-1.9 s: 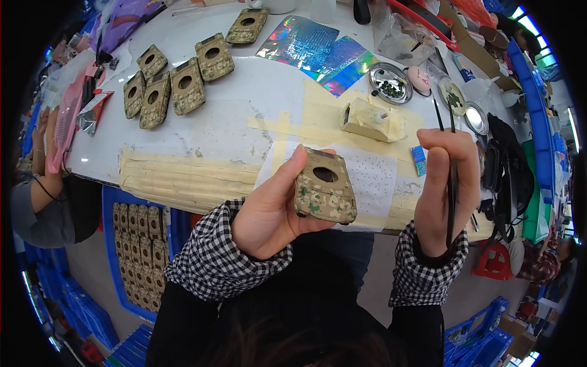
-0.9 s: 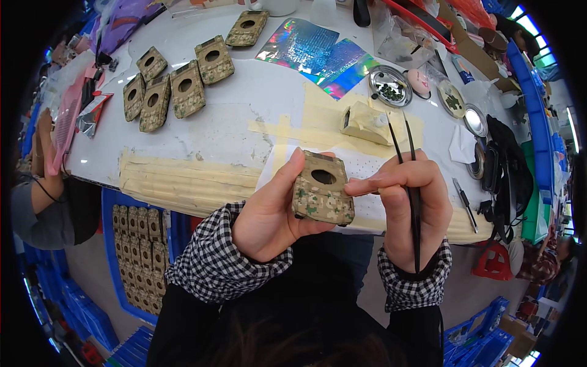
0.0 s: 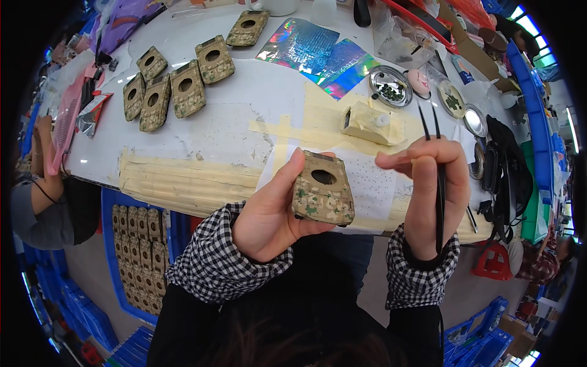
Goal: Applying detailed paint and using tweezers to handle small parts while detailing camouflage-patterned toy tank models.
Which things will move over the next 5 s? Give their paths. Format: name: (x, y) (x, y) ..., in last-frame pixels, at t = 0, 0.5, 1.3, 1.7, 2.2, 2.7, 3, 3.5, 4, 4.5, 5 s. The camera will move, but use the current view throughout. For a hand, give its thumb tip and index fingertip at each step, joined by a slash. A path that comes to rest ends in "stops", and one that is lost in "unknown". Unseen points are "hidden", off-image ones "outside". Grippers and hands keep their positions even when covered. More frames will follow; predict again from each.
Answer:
camouflage toy tank hull: (322, 188) (317, 188) (308, 192) (307, 194) (308, 193) (308, 194) (308, 194) (309, 193) (310, 193) (319, 188) (321, 187)
black tweezers: (439, 179) (417, 149) (418, 206) (419, 209) (419, 209) (420, 209) (420, 209) (419, 209) (426, 205) (423, 211) (419, 210)
thin needle applicator with tan handle: (404, 163) (390, 123) stops
left hand: (286, 149)/(334, 158) (280, 150)/(329, 156) (272, 151)/(323, 155) stops
right hand: (422, 155)/(411, 153) (396, 128)/(407, 111) (394, 208)/(396, 205) (395, 209)/(397, 208) (394, 209)/(397, 208) (398, 209)/(401, 206) (395, 209)/(398, 207) (395, 209)/(397, 208) (408, 206)/(410, 203) (398, 213)/(404, 201) (395, 212)/(398, 199)

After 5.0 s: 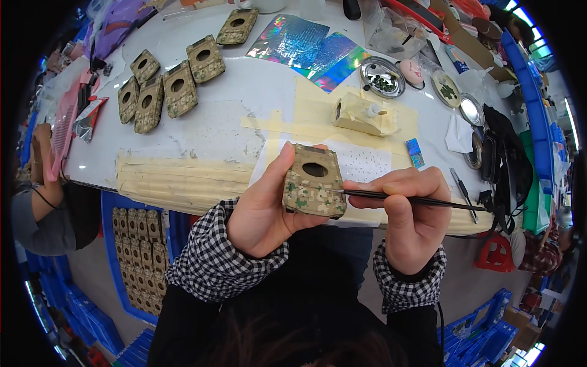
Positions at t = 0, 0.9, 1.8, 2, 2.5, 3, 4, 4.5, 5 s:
camouflage toy tank hull: (314, 181) (314, 181) (313, 181) (314, 181) (312, 181) (312, 181) (310, 182) (300, 182) (253, 161)
black tweezers: (413, 199) (410, 201) (408, 199) (407, 199) (443, 161) (420, 147) (404, 180) (436, 147) (422, 163)
thin needle applicator with tan handle: (382, 113) (382, 113) (382, 113) (382, 113) (382, 113) (389, 110) (362, 171) (404, 108) (382, 113)
left hand: (277, 146)/(327, 151) (277, 145)/(327, 150) (276, 145)/(326, 150) (274, 145)/(326, 151) (273, 144)/(325, 149) (274, 145)/(327, 150) (274, 145)/(327, 153) (262, 145)/(319, 147) (218, 132)/(277, 124)

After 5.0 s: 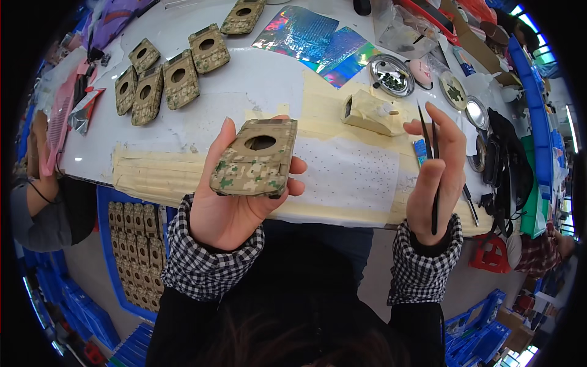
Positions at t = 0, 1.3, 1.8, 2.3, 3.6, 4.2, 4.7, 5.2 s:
camouflage toy tank hull: (257, 158) (266, 164) (265, 164) hidden (288, 171) stops
black tweezers: (434, 167) (389, 197) (388, 196) (388, 197) (404, 181) (399, 178) (396, 182) (394, 180)
right hand: (409, 144)/(424, 121) (355, 196)/(356, 185) (355, 197)/(356, 186) (356, 198)/(356, 187) (357, 193)/(346, 174) (346, 193)/(338, 173) (343, 197)/(337, 175) (347, 194)/(337, 172)

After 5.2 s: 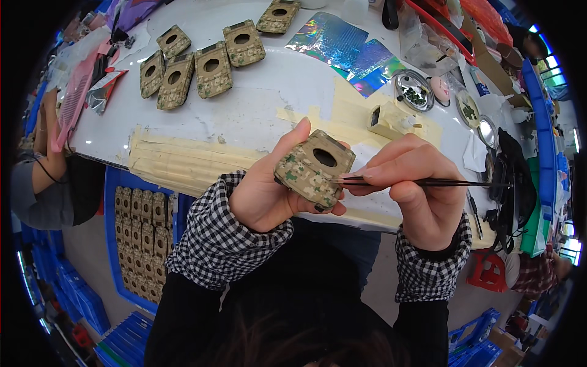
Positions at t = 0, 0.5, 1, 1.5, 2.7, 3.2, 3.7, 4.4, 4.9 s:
camouflage toy tank hull: (316, 170) (315, 168) (314, 168) (314, 167) (313, 167) (314, 165) (332, 165) (347, 160) (341, 144)
black tweezers: (422, 183) (421, 184) (421, 185) (419, 181) (420, 186) (435, 185) (449, 224) (441, 210) (457, 187)
left hand: (293, 120)/(346, 155) (291, 119)/(346, 153) (292, 118)/(348, 153) (291, 119)/(346, 152) (293, 119)/(345, 149) (289, 117)/(343, 149) (298, 127)/(320, 102) (328, 141)/(336, 107) (330, 149)/(332, 101)
right hand: (382, 191)/(372, 172) (377, 192)/(369, 175) (377, 194)/(370, 175) (379, 188)/(372, 172) (389, 197)/(372, 175) (418, 192)/(397, 162) (441, 238)/(420, 205) (419, 210)/(423, 200) (432, 160)/(438, 150)

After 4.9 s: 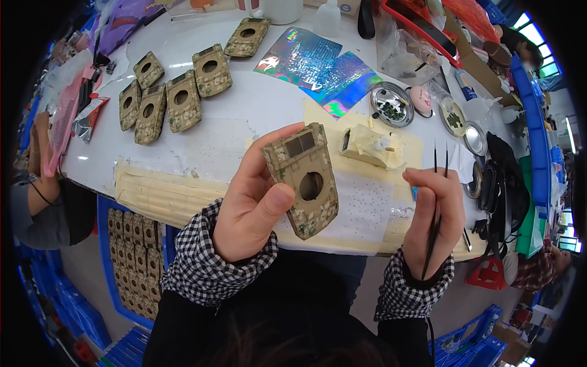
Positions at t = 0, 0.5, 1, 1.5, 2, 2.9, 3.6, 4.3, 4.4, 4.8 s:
black tweezers: (435, 213) (413, 180) (408, 200) (397, 200) (397, 201) (424, 187) (399, 203) (398, 202) (397, 202) (431, 197)
thin needle applicator with tan handle: (389, 149) (385, 146) (362, 189) (350, 192) (350, 191) (399, 145) (354, 188) (353, 189) (353, 189) (395, 177)
left hand: (287, 191)/(297, 131) (300, 208)/(281, 127) (288, 204)/(285, 125) (289, 204)/(289, 125) unknown
right hand: (409, 185)/(414, 175) (394, 153)/(401, 142) (378, 183)/(378, 177) (368, 178)/(367, 181) (364, 178)/(366, 182) (408, 146)/(420, 146) (370, 176)/(368, 179) (367, 176)/(366, 179) (369, 176)/(366, 179) (413, 166)/(407, 167)

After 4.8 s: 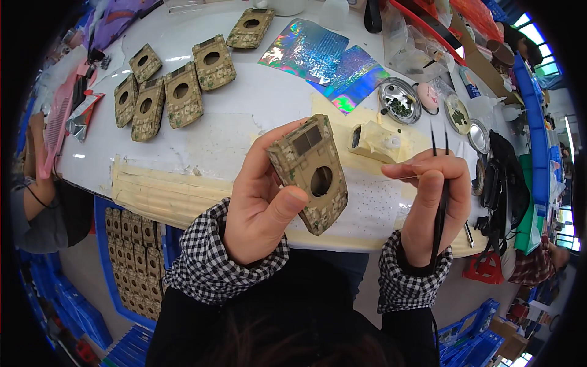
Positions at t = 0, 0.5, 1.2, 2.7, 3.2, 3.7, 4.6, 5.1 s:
camouflage toy tank hull: (311, 173) (303, 169) (195, 257) (105, 146) stops
black tweezers: (441, 197) (425, 175) (432, 281) (435, 317) (431, 322) (448, 292) (424, 188) (453, 200)
thin needle applicator with tan handle: (409, 178) (401, 139) hidden hidden (401, 148) (401, 148) (402, 149) (431, 150)
camouflage toy tank hull: (126, 101) (126, 101) (126, 101) (126, 101) (128, 97) (91, 70) (327, 106) (332, 100)
left hand: (299, 194)/(300, 127) (256, 130)/(319, 136) (145, 248)/(215, 179) (98, 133)/(95, 112) (132, 89)/(115, 101) (86, 73)/(96, 60) (320, 95)/(320, 72) (334, 92)/(318, 69)
right hand: (425, 166)/(418, 166) (411, 139)/(420, 139) (417, 297)/(423, 250) (437, 362)/(421, 301) (429, 351)/(421, 299) (446, 285)/(433, 270) (406, 155)/(420, 143) (436, 158)/(447, 154)

